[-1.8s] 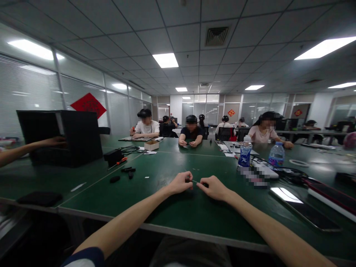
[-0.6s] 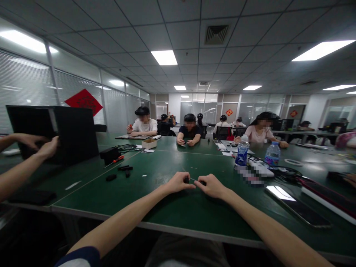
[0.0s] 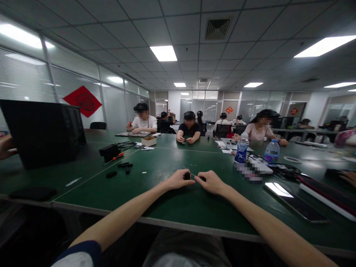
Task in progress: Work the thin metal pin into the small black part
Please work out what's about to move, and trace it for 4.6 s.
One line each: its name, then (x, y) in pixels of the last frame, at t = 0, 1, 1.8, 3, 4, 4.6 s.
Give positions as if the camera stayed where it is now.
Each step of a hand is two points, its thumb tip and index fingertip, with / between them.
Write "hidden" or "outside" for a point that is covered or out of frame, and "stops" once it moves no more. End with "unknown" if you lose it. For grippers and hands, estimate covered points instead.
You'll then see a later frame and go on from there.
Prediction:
left hand: (195, 182)/(191, 179) (193, 175)/(191, 173) (191, 174)/(191, 173) (191, 177)/(188, 181) (191, 172)/(193, 180) (191, 171)/(191, 178)

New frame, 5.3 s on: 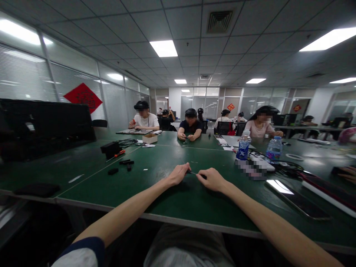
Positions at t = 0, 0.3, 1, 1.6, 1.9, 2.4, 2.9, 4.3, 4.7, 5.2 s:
left hand: (187, 163)/(191, 173) (186, 163)/(191, 171) (186, 162)/(191, 170) (188, 166)/(190, 172) (189, 167)/(190, 172) (192, 177)/(190, 172) (190, 176)/(189, 173) (193, 178)/(191, 176) (194, 179)/(194, 177) (194, 176)/(192, 174)
right hand: (198, 176)/(199, 180) (198, 175)/(199, 179) (198, 175)/(199, 178) (197, 175)/(201, 182) (197, 176)/(201, 183) (198, 177)/(200, 181) (200, 181)/(197, 178) (202, 181)/(196, 181) (197, 182)/(192, 181) (199, 179)/(197, 181)

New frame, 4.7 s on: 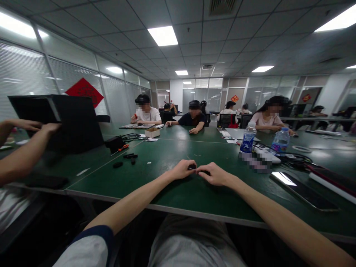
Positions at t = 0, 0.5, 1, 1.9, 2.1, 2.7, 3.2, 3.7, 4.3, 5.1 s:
right hand: (201, 175)/(195, 174) (203, 172)/(201, 173) (205, 168)/(205, 169) (202, 171)/(202, 169) (202, 171)/(202, 170) (205, 172)/(203, 173) (201, 174)/(198, 176) (203, 172)/(202, 172) stops

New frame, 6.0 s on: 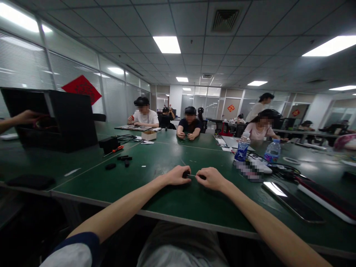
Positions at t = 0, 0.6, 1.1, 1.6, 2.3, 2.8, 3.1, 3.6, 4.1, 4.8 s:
thin metal pin tool: (194, 176) (193, 176) (192, 178) (193, 175) (197, 172) (198, 172) (199, 174) (198, 174) (201, 167) (198, 172)
left hand: (191, 181)/(191, 175) (190, 180)/(190, 175) (190, 179)/(189, 177) (192, 180)/(190, 172) (192, 173)/(192, 168) (192, 172)/(193, 171) (193, 176)/(194, 169) (194, 176)/(194, 172) (190, 173)/(190, 169) (191, 172)/(192, 169)
right hand: (198, 177)/(198, 179) (196, 179)/(195, 179) (195, 180)/(195, 181) (195, 177)/(196, 178) (199, 173)/(200, 175) (200, 173)/(200, 174) (201, 176)/(200, 176) (201, 177)/(201, 175) (204, 169)/(202, 169) (201, 174)/(199, 175)

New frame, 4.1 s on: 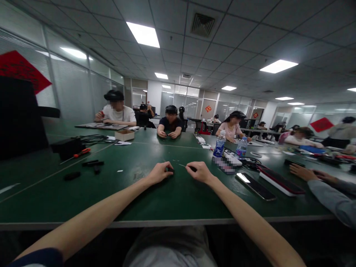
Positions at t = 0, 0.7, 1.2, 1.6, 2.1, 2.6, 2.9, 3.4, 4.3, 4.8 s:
thin metal pin tool: (185, 166) (181, 172) (182, 170) (181, 170) (181, 173) stops

